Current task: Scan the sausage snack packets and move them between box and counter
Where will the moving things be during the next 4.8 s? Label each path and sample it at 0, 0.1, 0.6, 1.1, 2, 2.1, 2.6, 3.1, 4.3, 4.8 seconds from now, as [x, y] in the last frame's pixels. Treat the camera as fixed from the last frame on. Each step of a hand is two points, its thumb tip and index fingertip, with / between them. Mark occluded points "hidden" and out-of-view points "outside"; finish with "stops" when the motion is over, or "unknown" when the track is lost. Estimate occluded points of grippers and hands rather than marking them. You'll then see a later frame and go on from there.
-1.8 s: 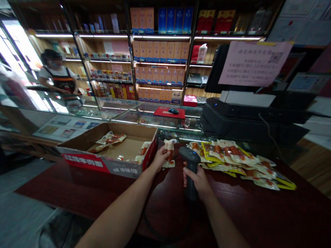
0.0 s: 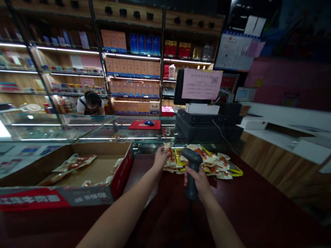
black handheld barcode scanner: [192, 170] [195, 171] [197, 173] [176, 175] [167, 178] [167, 179] [167, 178] [166, 180] [166, 181] [180, 174]
sausage snack packet: [169, 154] [171, 152] [170, 156] [163, 159] [163, 159] [163, 159] [163, 159] [163, 159] [163, 159] hidden
sausage snack packet: [115, 171] [115, 171] [115, 171] [115, 171] [112, 149] [112, 146] [143, 164] [143, 166] [144, 167] [154, 159]
left hand: [171, 153]/[166, 147] [173, 153]/[168, 147] [173, 155]/[170, 154] [155, 154]/[156, 157] unknown
right hand: [185, 165]/[186, 164] [188, 166]/[189, 165] [190, 169]/[191, 168] [169, 172]/[170, 170] [161, 177]/[162, 173] [160, 178]/[162, 174] [161, 179]/[162, 173] [159, 179]/[161, 175] [158, 179]/[160, 176] [173, 170]/[174, 170]

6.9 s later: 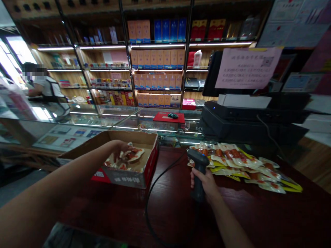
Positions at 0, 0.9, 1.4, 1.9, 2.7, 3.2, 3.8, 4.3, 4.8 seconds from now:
black handheld barcode scanner: [199, 172] [197, 176] [195, 176] [195, 177] [199, 174] [189, 184] [187, 186] [197, 179] [253, 182]
sausage snack packet: [124, 152] [134, 153] [139, 154] [150, 153] [172, 153] [167, 153] [167, 155] [175, 152] [219, 148]
sausage snack packet: [134, 154] [142, 153] [147, 153] [146, 150] stops
right hand: [191, 168]/[192, 166] [189, 171]/[190, 169] [188, 173]/[189, 170] [187, 173]/[189, 171] [191, 172]/[191, 168] [182, 187]/[180, 180] [180, 188]/[180, 182] [190, 173]/[190, 171] [243, 173]/[239, 171]

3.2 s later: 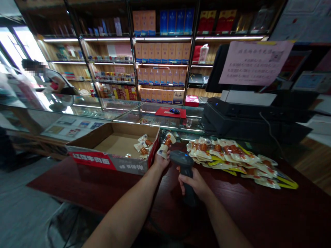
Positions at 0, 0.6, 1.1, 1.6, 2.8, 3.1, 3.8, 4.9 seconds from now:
black handheld barcode scanner: [185, 174] [184, 175] [194, 169] [247, 174] [196, 165] [196, 168] [194, 168] [194, 171]
sausage snack packet: [167, 145] [167, 147] [173, 144] [210, 141] hidden hidden hidden hidden
sausage snack packet: [143, 150] [143, 150] [143, 150] [143, 150] [143, 150] [143, 147] hidden [167, 144]
left hand: [165, 147]/[169, 143] [166, 148]/[169, 145] [170, 147]/[174, 144] [216, 144]/[217, 143] [143, 142]/[145, 140] [149, 147]/[149, 144] unknown
right hand: [178, 175]/[178, 170] [177, 176]/[177, 172] [187, 163]/[187, 162] [238, 165]/[235, 164] [189, 161]/[189, 159] [189, 164]/[189, 161] [188, 166]/[188, 162] [187, 167]/[188, 166]

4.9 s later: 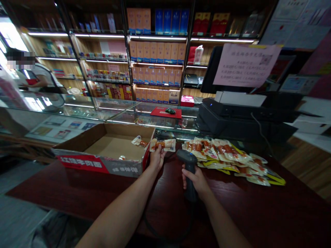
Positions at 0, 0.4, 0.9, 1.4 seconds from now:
black handheld barcode scanner: [189, 172] [190, 172] [200, 167] [249, 175]
sausage snack packet: [162, 145] [163, 145] [172, 144] [211, 138]
left hand: [161, 144]/[159, 144] [161, 144]/[160, 145] [173, 144]/[172, 142] [217, 144]/[213, 140]
right hand: [182, 168]/[183, 166] [182, 168]/[184, 166] [193, 162]/[193, 161] [240, 167]/[236, 165]

